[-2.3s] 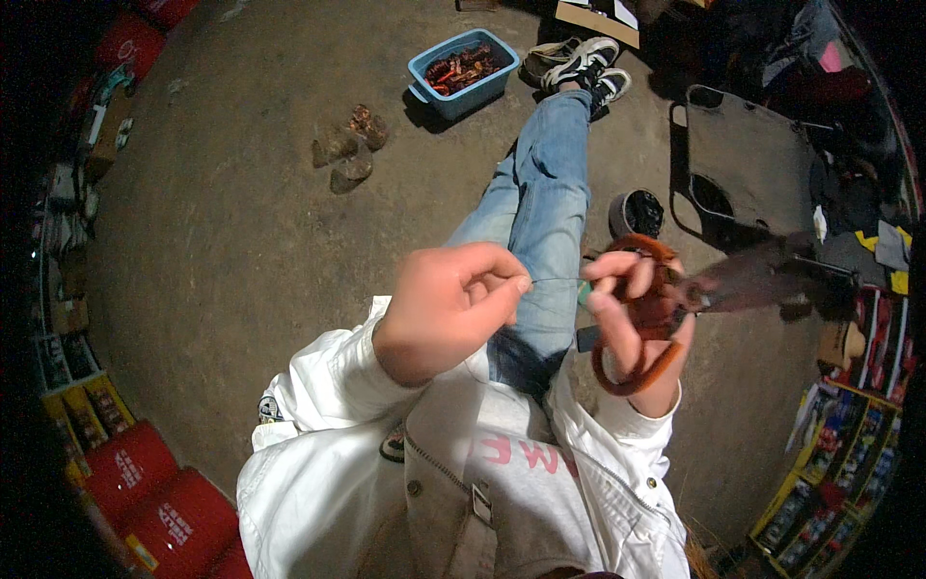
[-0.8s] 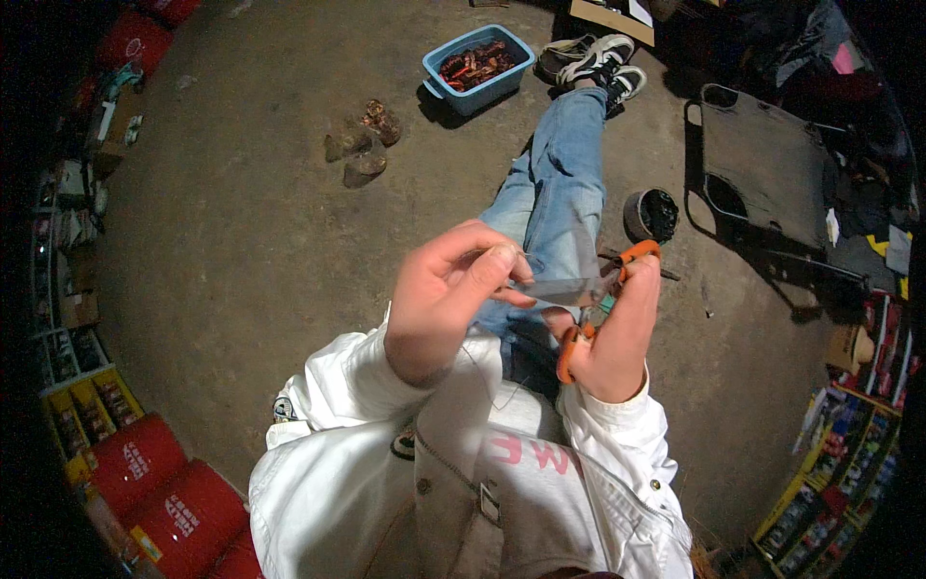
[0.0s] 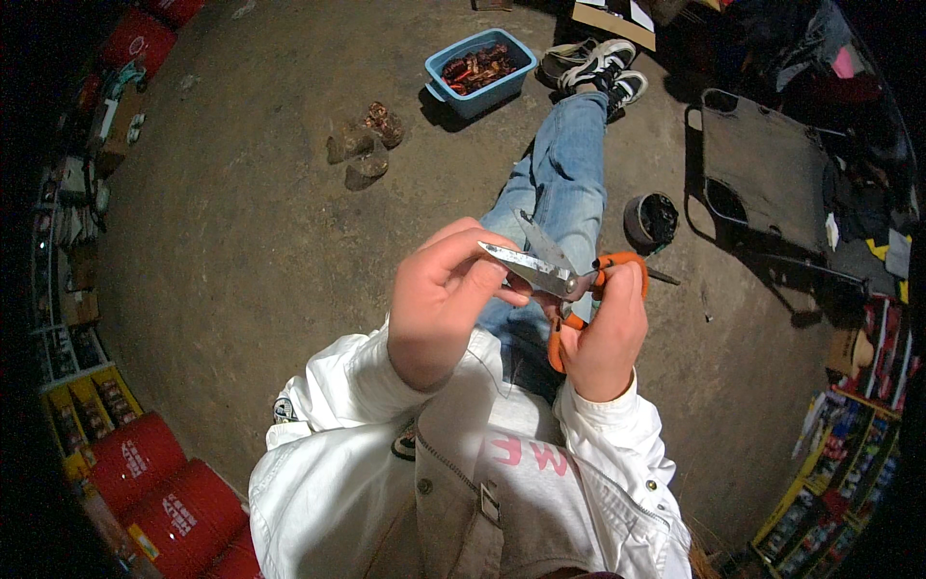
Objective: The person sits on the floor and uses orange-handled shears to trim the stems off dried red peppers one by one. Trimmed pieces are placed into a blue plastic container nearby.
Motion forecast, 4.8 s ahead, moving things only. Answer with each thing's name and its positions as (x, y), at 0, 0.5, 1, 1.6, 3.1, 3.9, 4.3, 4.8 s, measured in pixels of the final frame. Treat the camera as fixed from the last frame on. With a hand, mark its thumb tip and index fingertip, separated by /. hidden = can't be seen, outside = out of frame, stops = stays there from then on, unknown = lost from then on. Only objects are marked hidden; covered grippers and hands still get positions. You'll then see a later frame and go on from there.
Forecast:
orange-handled shears: (572, 287) (559, 284) (542, 303) (554, 291) (533, 304) (536, 307) (567, 306) (535, 311)
thin wire strand: (503, 275) (498, 264) (508, 251) (500, 269) (478, 288) (475, 292) stops
left hand: (500, 263)/(519, 265) (494, 248)/(514, 259) (501, 249)/(517, 267) (494, 261)/(514, 273) (496, 264)/(495, 281) (497, 266)/(490, 280) (483, 265)/(480, 293) (489, 263)/(477, 285)
right hand: (552, 306)/(596, 279) (535, 302)/(574, 289) (536, 327)/(507, 334) (520, 330)/(557, 279) (501, 362)/(540, 303) (502, 354)/(546, 305) (531, 341)/(552, 300) (498, 360)/(542, 298)

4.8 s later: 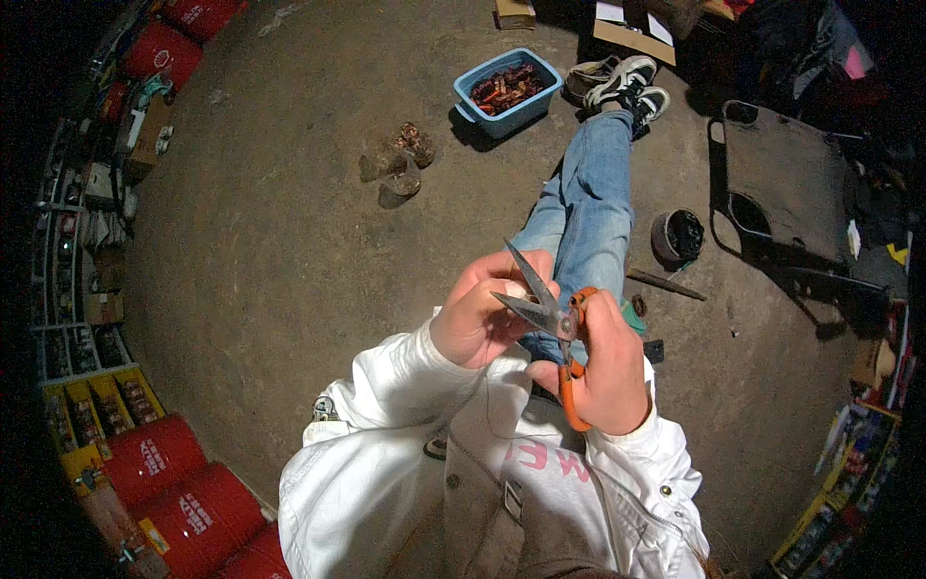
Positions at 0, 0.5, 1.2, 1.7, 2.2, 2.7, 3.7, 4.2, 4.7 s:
thin wire strand: (509, 313) (508, 311) (508, 316) (506, 325) (503, 337) (500, 341) stops
left hand: (525, 282)/(514, 302) (517, 288)/(520, 294) (528, 280)/(524, 295) (534, 293)/(515, 304) (531, 302)/(509, 315) (533, 309)/(512, 318) (533, 307)/(510, 318) (536, 309)/(510, 322) (526, 304)/(500, 319)
right hand: (531, 372)/(573, 314) (528, 361)/(576, 328) (539, 367)/(586, 318) (538, 371)/(590, 327) (542, 375)/(595, 322) (544, 376)/(593, 318) (540, 378)/(592, 313) (534, 383)/(590, 329) (533, 381)/(589, 325)

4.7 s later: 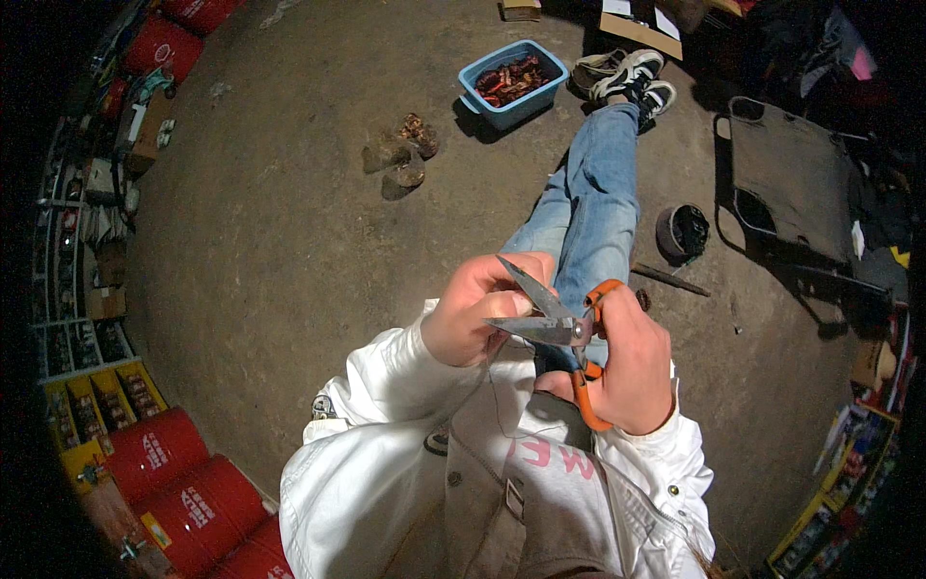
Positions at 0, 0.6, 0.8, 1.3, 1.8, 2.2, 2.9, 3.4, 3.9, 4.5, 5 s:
orange-handled shears: (576, 331) (574, 325) (581, 316) (570, 308) (571, 308) (591, 312) (671, 303) (666, 292) (670, 290) (656, 276) (664, 271)
thin wire strand: (503, 339) (509, 320) (516, 307) (512, 310) (510, 308) (517, 311) (558, 330) (568, 333) (571, 323) (576, 308) (571, 288)
left hand: (535, 302)/(507, 317) (530, 289)/(536, 300) (526, 283)/(511, 305) (526, 265)/(532, 276) (529, 269)/(534, 276) (529, 285)/(513, 307) (557, 311)/(554, 334) (570, 313)/(569, 333) (570, 309)/(563, 327) (563, 290)/(573, 304) (558, 276)/(555, 287)
right hand: (539, 380)/(598, 323) (539, 369)/(575, 338) (578, 341)/(566, 368) (533, 352)/(583, 292) (525, 351)/(582, 295) (556, 344)/(558, 320) (586, 331)/(610, 340) (584, 329)/(613, 335) (590, 324)/(609, 311) (589, 320)/(614, 314) (588, 297)/(608, 294)

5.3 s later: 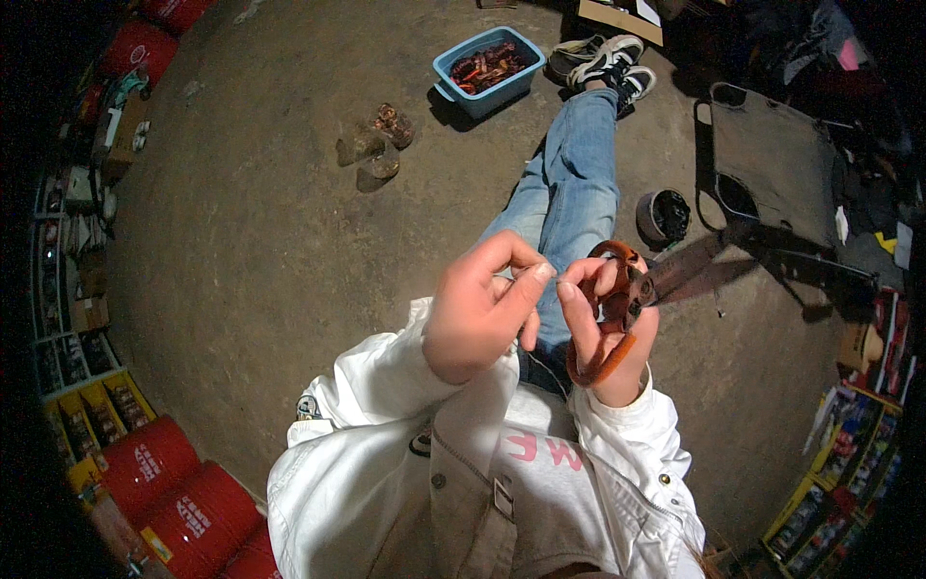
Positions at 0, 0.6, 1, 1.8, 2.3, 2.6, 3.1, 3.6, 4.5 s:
orange-handled shears: (642, 289) (633, 254) (655, 266) (602, 284) (578, 281) stops
thin wire strand: (547, 272) (566, 280) (562, 284) (537, 268) (524, 286) (524, 283) (521, 281) (515, 278) (513, 290)
left hand: (544, 277)/(540, 281) (553, 298)/(561, 268) (552, 298)/(564, 268) (536, 288)/(538, 262) (521, 287)/(533, 257) (522, 281)/(533, 254) (522, 278)/(533, 260) (512, 270)/(530, 262) (510, 285)/(537, 270)
right hand: (562, 292)/(597, 286) (577, 281)/(596, 280) (575, 284)/(604, 285) (555, 309)/(601, 269) (539, 311)/(599, 273) stops

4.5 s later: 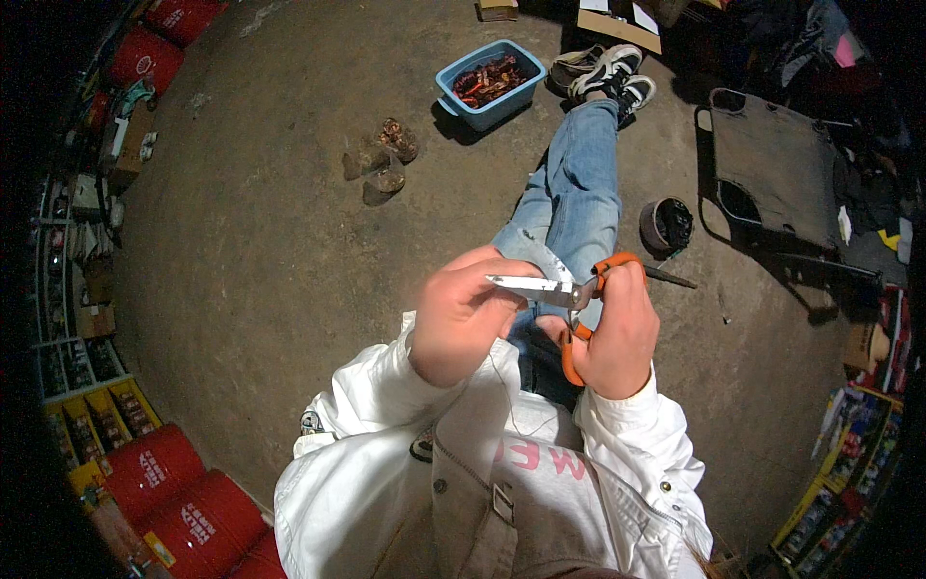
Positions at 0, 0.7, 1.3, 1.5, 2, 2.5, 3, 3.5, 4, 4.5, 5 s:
orange-handled shears: (577, 295) (576, 296) (576, 298) (575, 298) (570, 301) (568, 300) (628, 277) (656, 274) (658, 271) (654, 267) (642, 259)
thin wire strand: (515, 301) (511, 299) (510, 299) (508, 298) (505, 293) (505, 289) (537, 273) (549, 289) (548, 294) (552, 299) (544, 277)
left hand: (512, 296)/(538, 282) (511, 279)/(527, 282) (498, 297)/(528, 277) (503, 281)/(526, 280) (507, 282)/(517, 285) (501, 283)/(520, 283) (525, 278)/(541, 281) (533, 292)/(547, 291) (529, 290)/(546, 307) (534, 290)/(548, 315) (521, 268)/(539, 285)
right hand: (540, 321)/(600, 291) (537, 327)/(597, 289) (540, 328)/(597, 287) (537, 329)/(596, 289) (531, 335)/(590, 295) (529, 339)/(587, 290) (557, 310)/(582, 304) (567, 303)/(598, 301) (572, 311)/(603, 305) (572, 316)/(592, 300) (569, 301)/(597, 292)

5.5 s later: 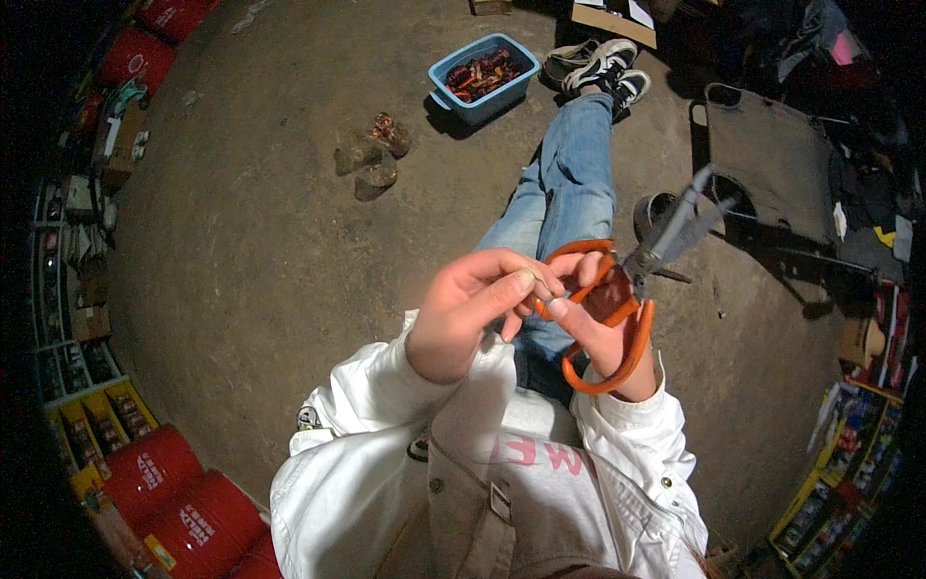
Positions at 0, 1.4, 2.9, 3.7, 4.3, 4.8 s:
orange-handled shears: (639, 265) (607, 299) (563, 309) (565, 310) (545, 318) (558, 299)
thin wire strand: (538, 282) (518, 298) (508, 291) (500, 292) (503, 278) (499, 286)
left hand: (522, 281)/(546, 292) (518, 283)/(523, 285) (500, 291)/(506, 289) (497, 285)/(500, 297) (498, 275)/(504, 288) (498, 288)/(503, 291)
right hand: (552, 305)/(581, 283) (546, 337)/(599, 284) (518, 349)/(582, 297) (520, 343)/(581, 290) (517, 368)/(536, 339) (521, 333)/(578, 278)

